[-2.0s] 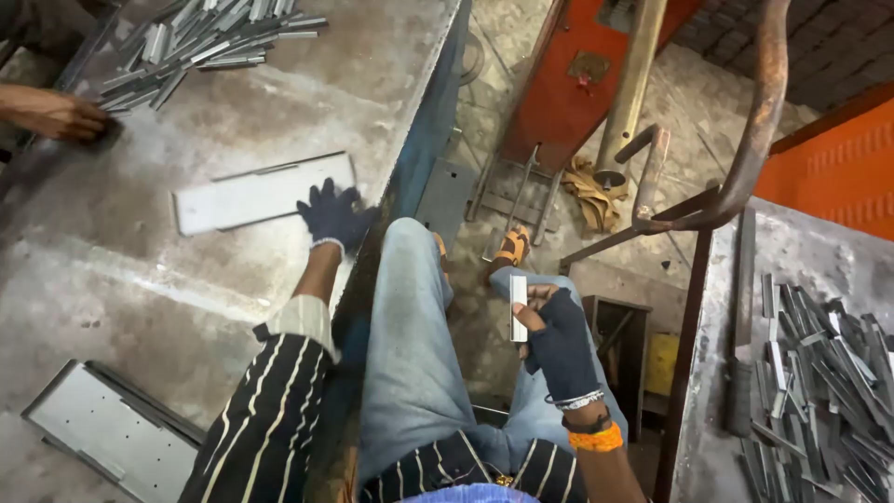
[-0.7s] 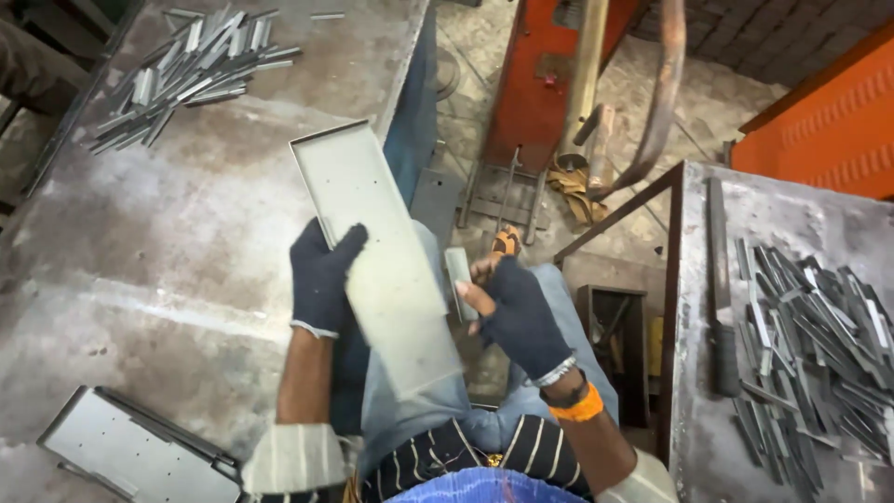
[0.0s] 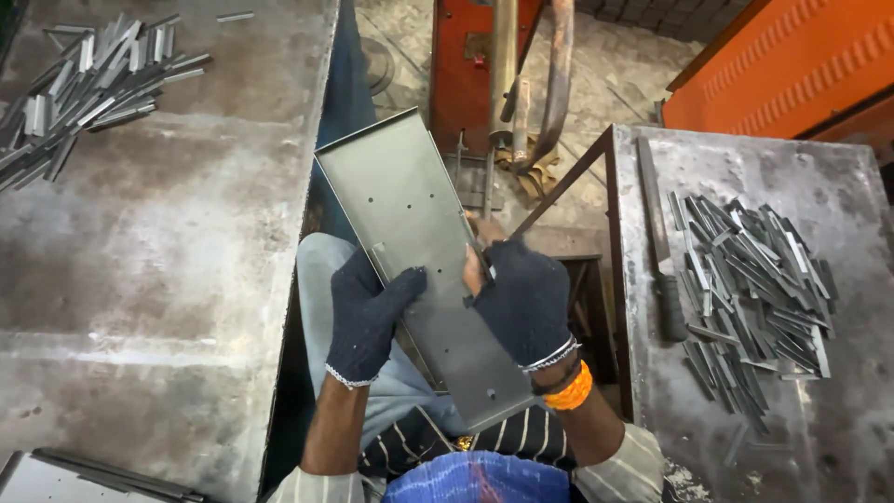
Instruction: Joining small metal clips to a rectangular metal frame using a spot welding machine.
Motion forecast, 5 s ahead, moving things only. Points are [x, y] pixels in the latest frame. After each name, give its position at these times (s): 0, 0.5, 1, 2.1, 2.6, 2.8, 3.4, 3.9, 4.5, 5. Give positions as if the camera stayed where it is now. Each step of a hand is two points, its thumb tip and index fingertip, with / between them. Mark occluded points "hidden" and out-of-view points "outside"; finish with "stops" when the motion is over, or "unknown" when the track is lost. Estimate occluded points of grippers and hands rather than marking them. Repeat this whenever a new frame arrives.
rectangular metal frame: [426, 268] [474, 272] [512, 247] [509, 194] [512, 197] [511, 203] [494, 233] [342, 309] outside outside
small flat metal piece: [476, 249] [516, 235] [552, 208] [554, 200] [553, 209] [550, 219] [533, 247] [412, 316] [280, 390] [333, 354]
left hand: [417, 275]/[413, 253] [473, 286]/[440, 225] [498, 223]/[485, 184] [490, 172]/[489, 125] [494, 176]/[492, 139] [493, 181]/[493, 146] [469, 205]/[463, 172] [331, 277]/[308, 255] outside [280, 266]/[240, 249]
right hand: [469, 257]/[478, 234] [509, 258]/[519, 251] [535, 215]/[556, 221] [544, 220]/[558, 221] [543, 239]/[558, 235] [540, 246]/[554, 238] [525, 258]/[538, 259] [380, 274]/[395, 274] [295, 401]/[309, 387] [343, 366]/[359, 355]

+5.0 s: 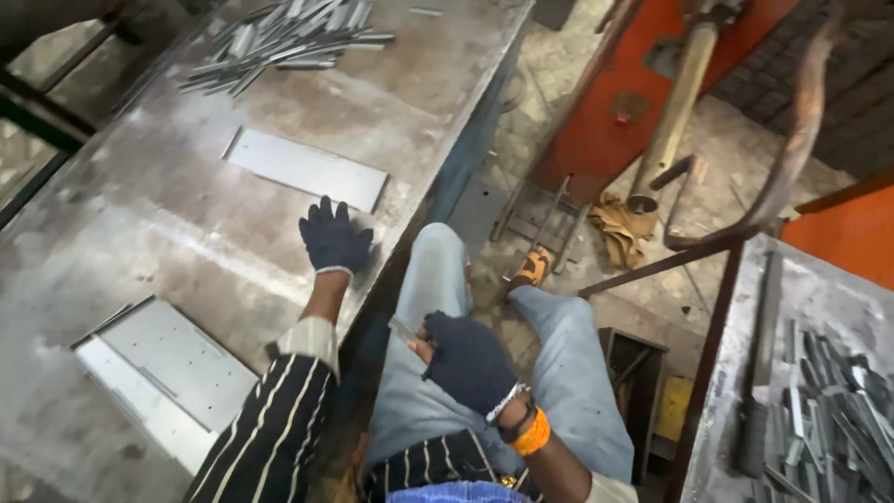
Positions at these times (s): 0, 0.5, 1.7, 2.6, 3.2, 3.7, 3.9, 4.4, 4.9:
rectangular metal frame: [306, 169] [333, 171] [462, 191] outside outside [837, 431] [766, 409] [728, 394] [817, 402]
small flat metal piece: [404, 331] [428, 317] [500, 302] [780, 411] [723, 393] [668, 374] [650, 359] [627, 349] [649, 346]
left hand: [368, 231]/[341, 203] [376, 200]/[354, 162] [442, 188]/[423, 177] [692, 360]/[691, 348] [709, 367]/[705, 358] [641, 349]/[641, 338] [608, 344]/[604, 331] [582, 334]/[576, 317] [593, 342]/[582, 305]
right hand: [410, 346]/[425, 342] [434, 330]/[446, 329] [503, 314]/[501, 316] [765, 409]/[762, 416] [800, 439]/[820, 453] [657, 383]/[681, 372] [653, 373]/[663, 364] [621, 366]/[638, 350] [640, 349]/[663, 317]

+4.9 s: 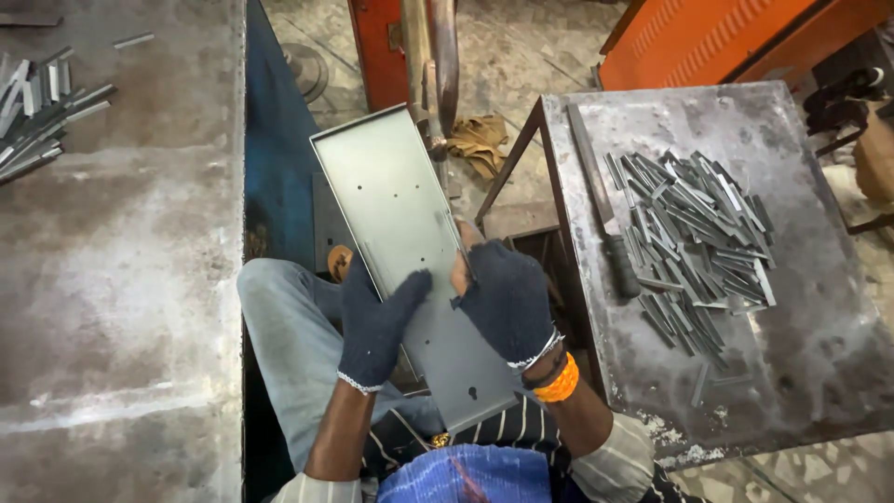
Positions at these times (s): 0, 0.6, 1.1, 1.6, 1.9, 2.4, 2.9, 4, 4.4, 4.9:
rectangular metal frame: [415, 265] [418, 214] [418, 226] [406, 167] [405, 168] [410, 179] [420, 198] [256, 301] [170, 479] outside
small flat metal piece: [462, 254] [465, 190] hidden hidden hidden [461, 196] [471, 217] [308, 300] [286, 330] [257, 367]
thin metal clip: [451, 231] [455, 161] [455, 159] [455, 157] [456, 158] [456, 164] [466, 181] hidden hidden hidden
left hand: [422, 278]/[402, 250] [414, 195]/[406, 173] [415, 207]/[406, 177] [398, 147]/[399, 122] [397, 150]/[396, 128] [401, 162]/[399, 144] [405, 189]/[407, 170] [254, 301]/[238, 288] [155, 487]/[142, 486] outside
right hand: [458, 261]/[458, 224] [449, 191]/[467, 188] [456, 215]/[472, 211] [461, 198]/[472, 191] [459, 202]/[470, 195] [458, 223]/[473, 219] [467, 236]/[482, 239] [329, 311]/[338, 297] [275, 368]/[283, 354] [269, 375]/[279, 363]

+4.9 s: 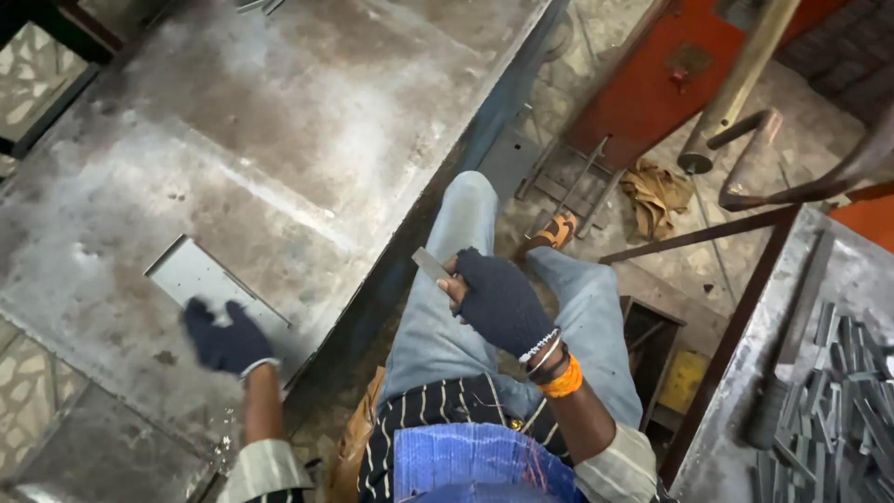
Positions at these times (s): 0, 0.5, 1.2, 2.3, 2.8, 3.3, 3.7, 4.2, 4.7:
rectangular metal frame: hidden [314, 85] [389, 129] [407, 177] [519, 227] [604, 289] [640, 309] [756, 377] [851, 374]
small flat metal piece: [433, 268] [450, 251] [462, 246] [502, 230] [616, 236] hidden hidden hidden hidden
left hand: [230, 302]/[196, 302] [422, 200]/[418, 198] [437, 158]/[417, 105] [401, 176]/[380, 156] [491, 218]/[489, 209] [529, 268]/[530, 254] [543, 282]/[535, 265] [672, 321]/[679, 284] [749, 354]/[747, 337]
right hand: [440, 283]/[448, 278] [457, 264]/[462, 261] [468, 259]/[469, 256] [509, 243]/[506, 239] [585, 223]/[605, 231] [635, 228]/[650, 192] [671, 271]/[683, 262] [727, 384]/[734, 404] [800, 454]/[775, 433]

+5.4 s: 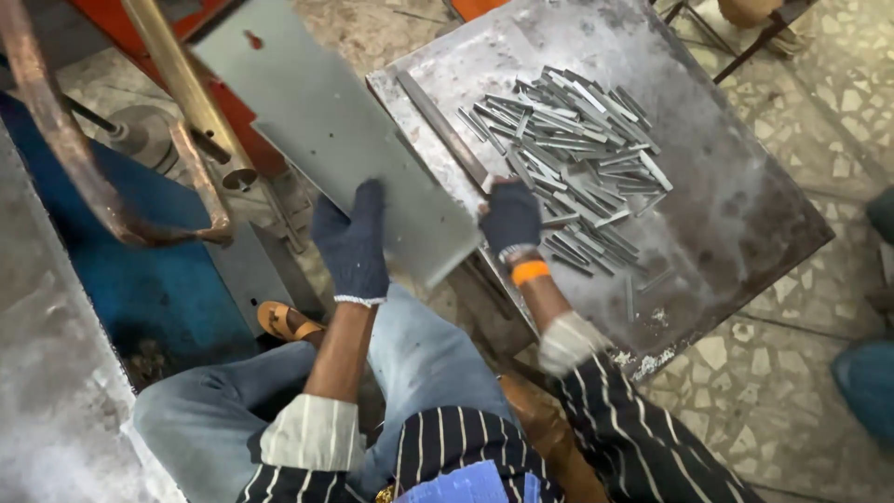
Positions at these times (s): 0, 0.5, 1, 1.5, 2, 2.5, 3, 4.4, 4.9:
rectangular metal frame: [338, 137] [351, 73] [393, 77] [393, 83] [400, 80] [401, 79] [400, 83] [444, 82] [443, 87]
long metal file with dark handle: [458, 151] [494, 133] [467, 218] [467, 211] [469, 211] [463, 214] [463, 216] [455, 236] [452, 232]
left hand: [366, 183]/[361, 179] [377, 115]/[366, 106] [395, 102]/[386, 100] [394, 106]/[389, 93] [402, 108]/[395, 97] [403, 111]/[401, 100] [405, 115]/[400, 107] [445, 100]/[439, 91] [444, 103]/[439, 90]
right hand: [483, 204]/[488, 195] [493, 190]/[494, 199] [475, 259]/[481, 252] [475, 272]/[483, 247] [476, 275]/[484, 256] [470, 272]/[479, 256] [471, 262]/[479, 256] [467, 278]/[472, 267] [464, 277]/[470, 259]

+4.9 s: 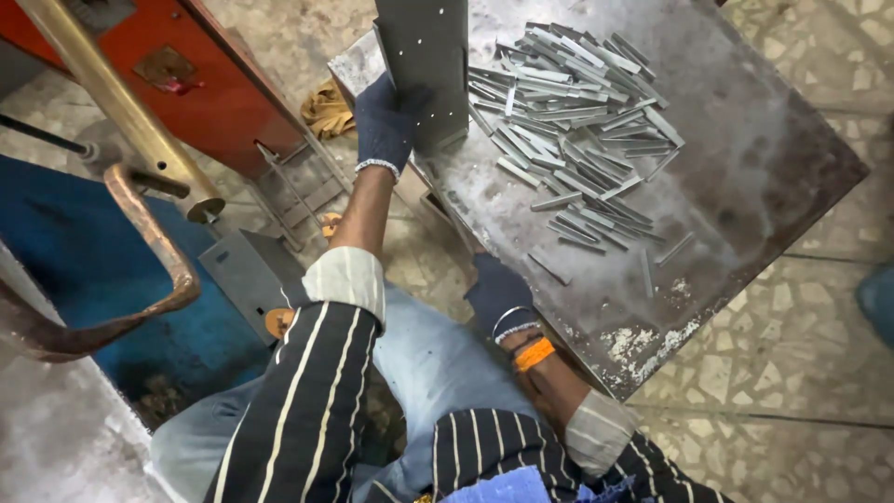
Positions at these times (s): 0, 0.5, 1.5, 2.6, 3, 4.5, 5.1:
rectangular metal frame: [425, 70] [415, 70] [365, 143] [348, 155] [337, 189] [287, 355] [393, 439]
long metal file with dark handle: [455, 226] [456, 222] [495, 163] [519, 181] [475, 170] [440, 161] [440, 161]
left hand: [428, 88]/[420, 74] [423, 79]/[415, 67] [375, 147]/[367, 138] [367, 160]/[351, 151] [358, 194]/[342, 185] [324, 382]/[317, 366] [323, 372]/[376, 355]
right hand: [474, 274]/[478, 253] [470, 287]/[476, 254] [496, 233]/[508, 170] [499, 235]/[503, 206] [479, 224]/[482, 171] [428, 288]/[431, 313] [408, 244]/[380, 216]

